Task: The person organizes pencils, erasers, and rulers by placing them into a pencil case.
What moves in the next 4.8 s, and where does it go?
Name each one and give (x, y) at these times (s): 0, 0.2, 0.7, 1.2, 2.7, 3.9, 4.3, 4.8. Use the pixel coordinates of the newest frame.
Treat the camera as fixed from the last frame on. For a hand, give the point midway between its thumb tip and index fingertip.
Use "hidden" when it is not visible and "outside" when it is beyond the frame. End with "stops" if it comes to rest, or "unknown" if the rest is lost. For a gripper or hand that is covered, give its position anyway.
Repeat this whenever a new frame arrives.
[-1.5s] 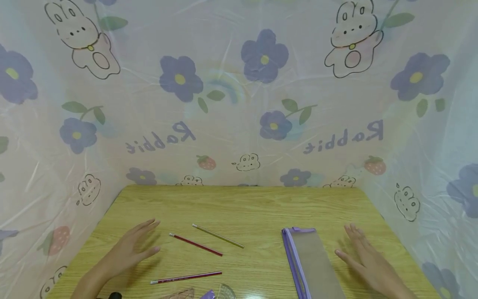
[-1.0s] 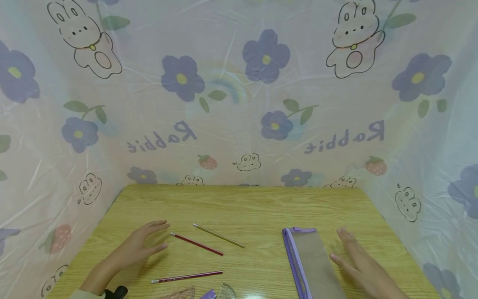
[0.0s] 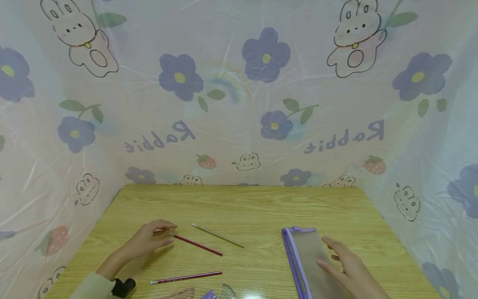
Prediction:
right hand: (323, 250) (321, 251) (315, 259) (308, 265) (300, 268) (305, 267) stops

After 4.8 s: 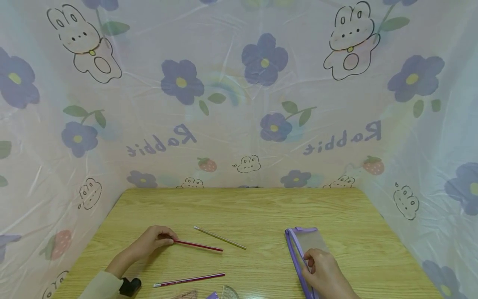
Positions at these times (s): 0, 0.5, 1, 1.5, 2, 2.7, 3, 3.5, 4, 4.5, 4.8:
red pencil: (196, 245) (200, 246) (207, 248) (210, 245) (219, 247) (230, 251) (234, 251) (244, 253) (251, 250) (257, 249) (260, 248)
left hand: (177, 242) (180, 244) (186, 246) (189, 246) (197, 249) (207, 254) (212, 256) (222, 257) (232, 257) (240, 259) (243, 259)

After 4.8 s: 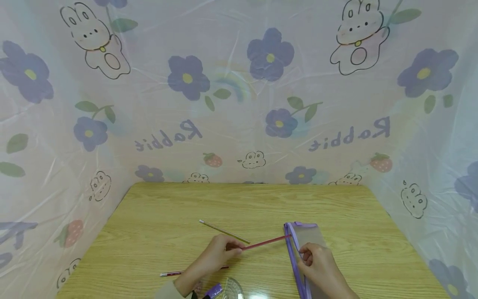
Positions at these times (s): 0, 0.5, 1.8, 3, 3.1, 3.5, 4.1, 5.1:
red pencil: (264, 243) (267, 241) (275, 239) (282, 241) (283, 241) (285, 240) (288, 242) (293, 247)
left hand: (246, 253) (251, 251) (261, 250) (273, 252) (274, 252) (277, 252) (282, 253) (290, 260)
right hand: (303, 260) (302, 258) (300, 257) (298, 256) (297, 255) stops

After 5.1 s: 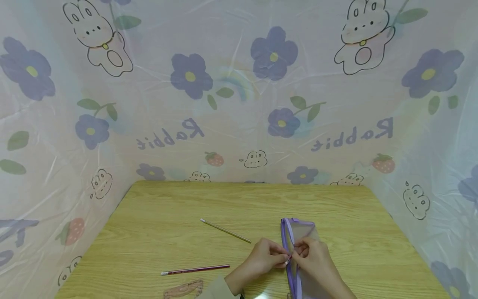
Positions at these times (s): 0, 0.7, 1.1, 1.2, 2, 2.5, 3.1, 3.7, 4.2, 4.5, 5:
red pencil: (294, 248) (299, 265) (299, 269) (299, 269) (299, 269) (299, 269) hidden hidden hidden hidden hidden
left hand: (291, 260) (298, 268) (294, 263) (293, 262) (284, 250) (267, 241) (251, 235) (239, 227) (232, 224) (227, 223) (221, 221)

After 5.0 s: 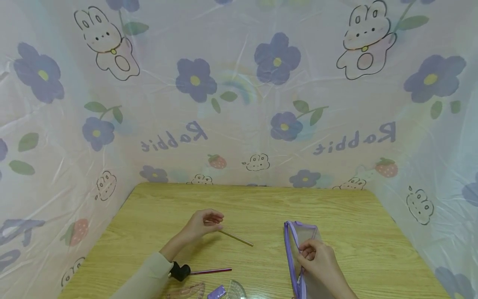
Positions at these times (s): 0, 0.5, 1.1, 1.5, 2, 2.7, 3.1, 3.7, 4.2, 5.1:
left hand: (223, 224) (219, 224) (217, 228) (216, 227) stops

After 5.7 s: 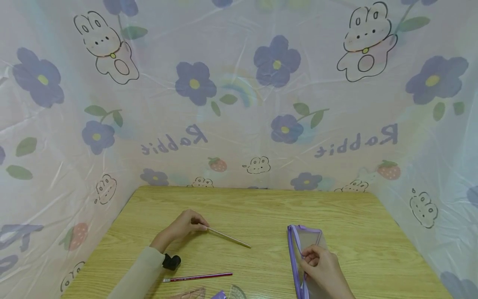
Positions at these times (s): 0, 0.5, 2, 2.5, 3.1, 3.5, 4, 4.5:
gold pencil: (226, 236) (228, 236) (242, 241) (250, 242) (257, 245) (264, 245) (267, 246) (268, 245)
left hand: (209, 230) (211, 230) (223, 236) (231, 239) (240, 243) (246, 245) (250, 246) (254, 246)

